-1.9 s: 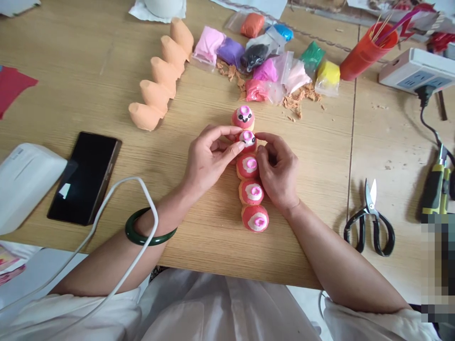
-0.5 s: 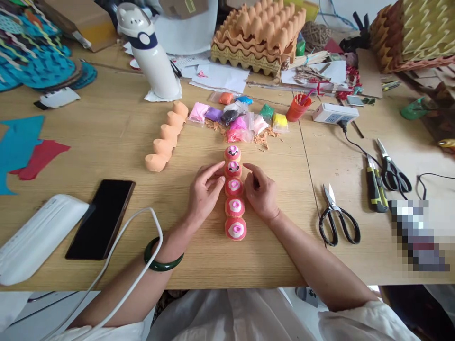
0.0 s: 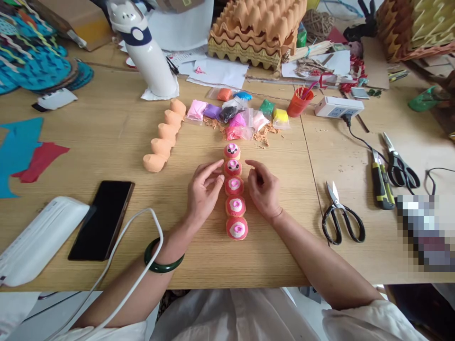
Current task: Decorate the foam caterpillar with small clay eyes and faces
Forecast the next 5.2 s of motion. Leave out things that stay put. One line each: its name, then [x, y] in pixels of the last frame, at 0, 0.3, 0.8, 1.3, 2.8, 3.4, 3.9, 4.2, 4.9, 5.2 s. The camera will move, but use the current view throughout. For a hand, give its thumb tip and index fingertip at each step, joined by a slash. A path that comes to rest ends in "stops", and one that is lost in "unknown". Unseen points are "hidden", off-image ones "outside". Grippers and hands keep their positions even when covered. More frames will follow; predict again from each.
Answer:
left hand: [224, 175]/[223, 162] [223, 176]/[228, 164] [230, 177]/[231, 166] [232, 183]/[234, 184] [231, 185]/[237, 186] [240, 190]/[243, 191] [236, 186]/[236, 192] [227, 181]/[237, 190] [234, 186]/[240, 179] [240, 188]/[244, 186]
right hand: [250, 171]/[244, 162] [272, 157]/[255, 156] [259, 173]/[236, 168] [241, 190]/[237, 174] [245, 180]/[245, 193] [244, 181]/[242, 206] [235, 195]/[237, 192] [246, 181]/[248, 198] [243, 179]/[245, 196] [240, 181]/[246, 202]

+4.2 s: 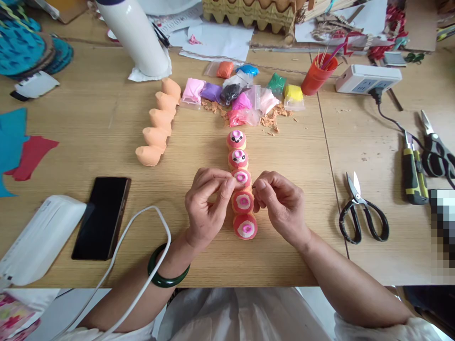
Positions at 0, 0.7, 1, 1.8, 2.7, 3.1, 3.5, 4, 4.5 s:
left hand: [232, 178]/[243, 188] [240, 184]/[247, 175] [246, 186]/[251, 184] [242, 184]/[247, 181] [240, 182]/[246, 177] [239, 181]/[247, 176] [242, 181]/[247, 175] [239, 180]/[247, 174] [232, 171]/[222, 150]
right hand: [255, 178]/[257, 198] [251, 177]/[253, 195] [247, 180]/[255, 202] [248, 179]/[249, 183] [243, 185]/[245, 181] [246, 180]/[249, 183] [248, 176]/[251, 181] [244, 180]/[248, 183] [255, 165]/[256, 171]

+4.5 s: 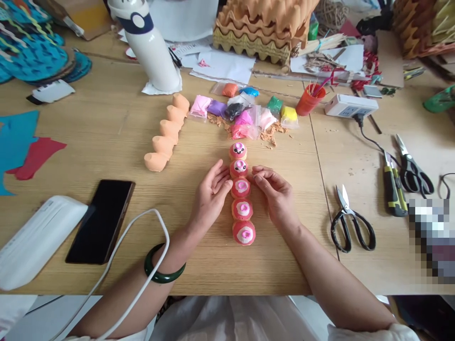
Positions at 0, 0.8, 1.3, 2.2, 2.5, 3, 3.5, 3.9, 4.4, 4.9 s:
pink five-segment foam caterpillar: [241, 188] [242, 202] [242, 204] stops
left hand: [233, 179]/[224, 160] [239, 185]/[235, 168] [242, 185]/[236, 171] [245, 187]/[239, 174] [246, 188]/[240, 174] [245, 185]/[240, 174] [246, 185]/[239, 174] [245, 184]/[239, 173] [246, 187]/[242, 175] [244, 186]/[238, 175]
right hand: [255, 175]/[255, 180] [248, 184]/[251, 187] [248, 187]/[248, 189] [246, 188]/[247, 190] [245, 187]/[248, 190] [245, 188]/[249, 190] [245, 188]/[249, 189] [246, 187]/[248, 190] [246, 186]/[254, 188] [246, 185]/[252, 186]

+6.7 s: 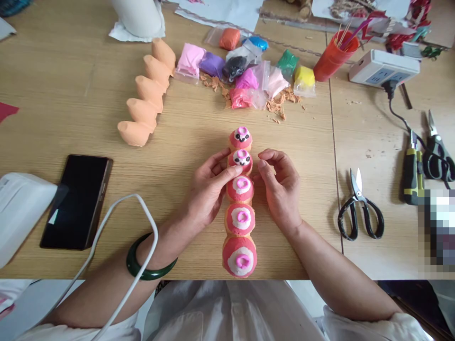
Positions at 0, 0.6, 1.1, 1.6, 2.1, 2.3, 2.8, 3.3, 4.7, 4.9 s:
pink five-segment foam caterpillar: [240, 189] [239, 187] [239, 186] [238, 186] [229, 173] [228, 171] [226, 177] stops
plastic bag of black clay: [235, 67] [235, 67] [235, 67] [235, 67] [235, 67] [235, 67] [235, 67] [235, 67] [229, 137] [228, 138]
left hand: [244, 163]/[236, 149] [247, 161]/[239, 146] [245, 158]/[241, 146] [243, 160]/[235, 147] [231, 152]/[221, 134] [226, 152]/[222, 134] [212, 152]/[216, 135] [196, 138]/[198, 122] [228, 151]/[220, 120] [227, 151]/[217, 120]
right hand: [258, 157]/[262, 160] [246, 164]/[251, 157] [246, 164]/[252, 157] [247, 163]/[251, 157] [249, 165]/[248, 159] [249, 166]/[247, 161] [251, 163]/[249, 162] [272, 99]/[263, 94] [260, 140]/[260, 135] [257, 148]/[259, 141]

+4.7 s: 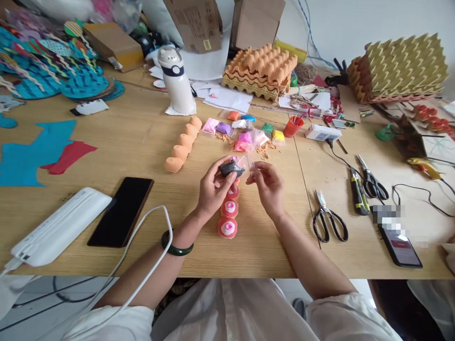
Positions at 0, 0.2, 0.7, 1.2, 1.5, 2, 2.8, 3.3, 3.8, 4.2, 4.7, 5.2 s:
plastic bag of black clay: [232, 169] [231, 169] [233, 171] [232, 173] [231, 170] [233, 169] [235, 172] [236, 169] [240, 171] [241, 183] [234, 186] [235, 189]
left hand: [238, 172]/[231, 158] [237, 172]/[229, 158] [238, 174]/[232, 159] [235, 174]/[231, 159] [234, 173]/[231, 161] [235, 174]/[231, 159] [234, 175]/[226, 154] [241, 181]/[239, 190] [243, 185]/[241, 184] [241, 183]/[243, 165] [236, 181]/[238, 160] [235, 183]/[242, 166]
right hand: [253, 167]/[253, 166] [252, 172]/[252, 169] [249, 170]/[253, 171] [248, 172]/[250, 180] [248, 173]/[248, 174] [250, 171]/[248, 169] [250, 172]/[246, 175] [242, 185]/[240, 186] [249, 179]/[252, 183] [248, 176]/[252, 177] [231, 193]/[223, 182] [229, 197]/[227, 192]

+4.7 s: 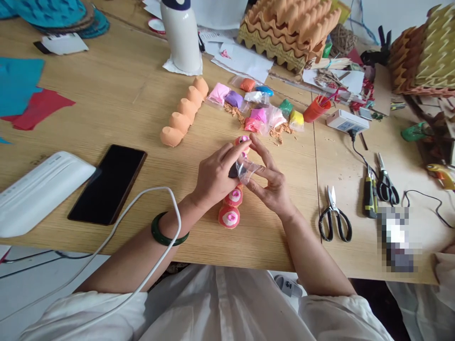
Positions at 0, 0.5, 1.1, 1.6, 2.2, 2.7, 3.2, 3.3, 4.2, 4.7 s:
plastic bag of black clay: [240, 170] [241, 174] [234, 161] [236, 163] [240, 170] [237, 172] [237, 164] [239, 160] [241, 177] [244, 182]
small lump of black clay: hidden hidden [280, 164] [275, 171] [266, 180] [264, 179] [262, 178] [268, 175] [272, 175] [273, 174]
left hand: [245, 167]/[253, 142] [244, 168]/[256, 149] [235, 162]/[243, 137] [236, 161]/[241, 133] [244, 164]/[250, 142] [244, 163]/[250, 146] [246, 161]/[243, 136] [245, 163]/[244, 137] [244, 155]/[240, 175] [252, 162]/[250, 171]
right hand: [241, 181]/[234, 167] [238, 185]/[236, 179] [294, 148]/[274, 159] [272, 154]/[266, 161] [251, 172]/[246, 174] [246, 184]/[241, 190] [237, 179]/[245, 172] [247, 167]/[249, 172] [255, 169]/[256, 182] [255, 170]/[254, 178]

